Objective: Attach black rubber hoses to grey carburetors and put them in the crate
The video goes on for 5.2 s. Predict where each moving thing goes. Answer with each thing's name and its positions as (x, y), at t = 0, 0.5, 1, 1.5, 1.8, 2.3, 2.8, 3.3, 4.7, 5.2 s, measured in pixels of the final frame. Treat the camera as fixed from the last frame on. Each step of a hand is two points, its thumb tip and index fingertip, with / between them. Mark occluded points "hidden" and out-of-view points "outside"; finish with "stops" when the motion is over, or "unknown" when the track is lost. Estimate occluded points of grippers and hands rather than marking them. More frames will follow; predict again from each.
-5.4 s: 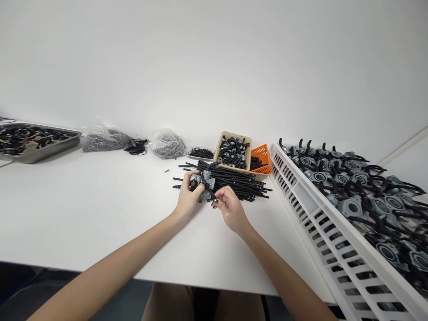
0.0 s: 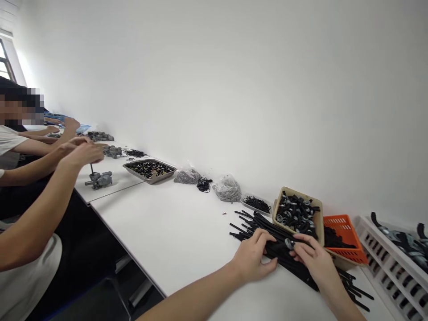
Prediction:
grey carburetor: (100, 180) (100, 180) (100, 180) (100, 180) (191, 208) (326, 307) (330, 276) (320, 280) (325, 285) (326, 285)
metal cap with short black bent tube: (289, 243) (287, 259) (287, 270) (292, 263) (295, 259) (302, 256) (301, 260) (296, 258) stops
left hand: (276, 263)/(277, 245) (279, 267)/(278, 259) (271, 260)/(270, 250) (181, 220)/(175, 218) (185, 212)/(181, 217) (285, 267)/(270, 271) (290, 288)/(290, 253) (284, 275)/(286, 263) stops
right hand: (292, 243)/(294, 237) (293, 258)/(288, 251) (290, 268)/(283, 255) (295, 259)/(289, 251) (298, 258)/(292, 250) (305, 256)/(299, 246) (301, 260)/(295, 251) (298, 259)/(293, 250) (302, 266)/(296, 244) (302, 264)/(294, 244)

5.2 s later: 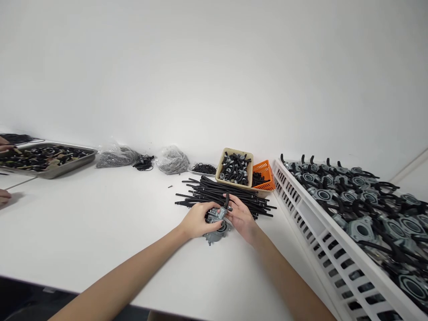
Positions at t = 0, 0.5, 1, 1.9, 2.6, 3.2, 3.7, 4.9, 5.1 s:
right hand: (228, 208)/(225, 195) (228, 208)/(225, 195) (224, 210)/(223, 194) (223, 211)/(225, 194) (226, 209)/(223, 196) (228, 204)/(233, 198) (227, 207)/(227, 208) (228, 207)/(223, 205) (227, 207)/(223, 206)

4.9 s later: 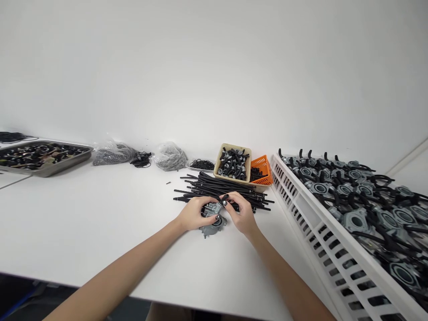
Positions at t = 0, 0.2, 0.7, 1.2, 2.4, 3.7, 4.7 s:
grey carburetor: (213, 218) (212, 219) (213, 219) (213, 219) (181, 181) (200, 194) (198, 197)
metal cap with short black bent tube: (224, 201) (224, 200) (224, 202) (223, 203) (174, 162) (199, 175) (192, 176)
black rubber hose: hidden hidden hidden hidden (235, 195) (252, 203) (250, 219)
left hand: (216, 216)/(219, 204) (216, 216)/(219, 204) (216, 217)/(220, 204) (216, 218)/(221, 203) (171, 173)/(184, 173) (196, 184)/(199, 182) (190, 189)/(192, 188)
right hand: (225, 202)/(221, 200) (225, 202)/(221, 200) (224, 202)/(220, 201) (219, 207)/(216, 205) (247, 193)/(246, 194) (220, 201)/(219, 202) (210, 207)/(209, 211)

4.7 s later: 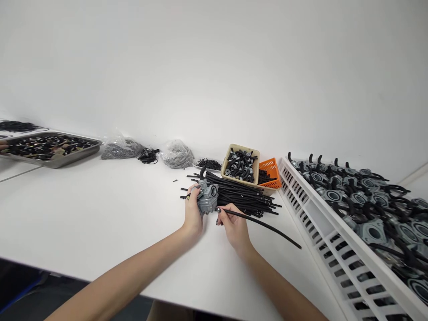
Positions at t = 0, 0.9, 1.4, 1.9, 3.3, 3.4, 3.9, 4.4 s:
grey carburetor: (208, 197) (213, 196) (213, 199) (220, 213) (212, 193) (213, 193) (213, 199) (222, 204)
metal cap with short black bent tube: (202, 176) (210, 174) (215, 175) (230, 188) (220, 178) (220, 178) (219, 180) (227, 183)
black rubber hose: (261, 223) (234, 204) (225, 204) (226, 226) (222, 202) (222, 202) (224, 209) (222, 211)
left hand: (200, 188)/(202, 188) (208, 187)/(206, 185) (204, 185)/(209, 186) (211, 188)/(223, 200) (216, 191)/(211, 183) (216, 191)/(211, 183) (218, 191)/(212, 184) (219, 195)/(217, 188)
right hand: (219, 208)/(218, 212) (226, 204)/(238, 194) (222, 212)/(227, 188) (217, 238)/(223, 194) (229, 206)/(226, 210) (228, 206)/(226, 210) (227, 206)/(229, 207) (215, 216)/(229, 189)

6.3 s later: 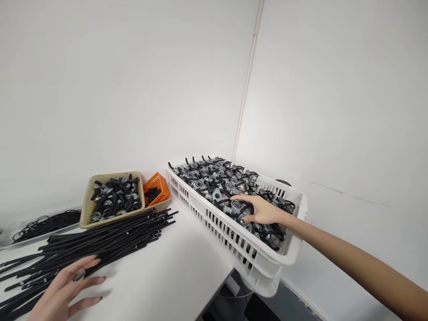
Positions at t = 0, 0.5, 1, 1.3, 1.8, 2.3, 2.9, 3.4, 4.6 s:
grey carburetor: (241, 208) (245, 208) (250, 199) (254, 200) (243, 208) (235, 206) (234, 207) (236, 206) (240, 212)
black rubber hose: (245, 214) (251, 211) (256, 204) (261, 205) (251, 211) (242, 208) (241, 209) hidden hidden
right hand: (242, 219)/(230, 198) (246, 217)/(239, 196) (253, 208)/(248, 187) (258, 209)/(252, 187) (248, 217)/(239, 196) (240, 216)/(231, 197) (244, 211)/(233, 198) (243, 209)/(233, 196) (254, 225)/(235, 200)

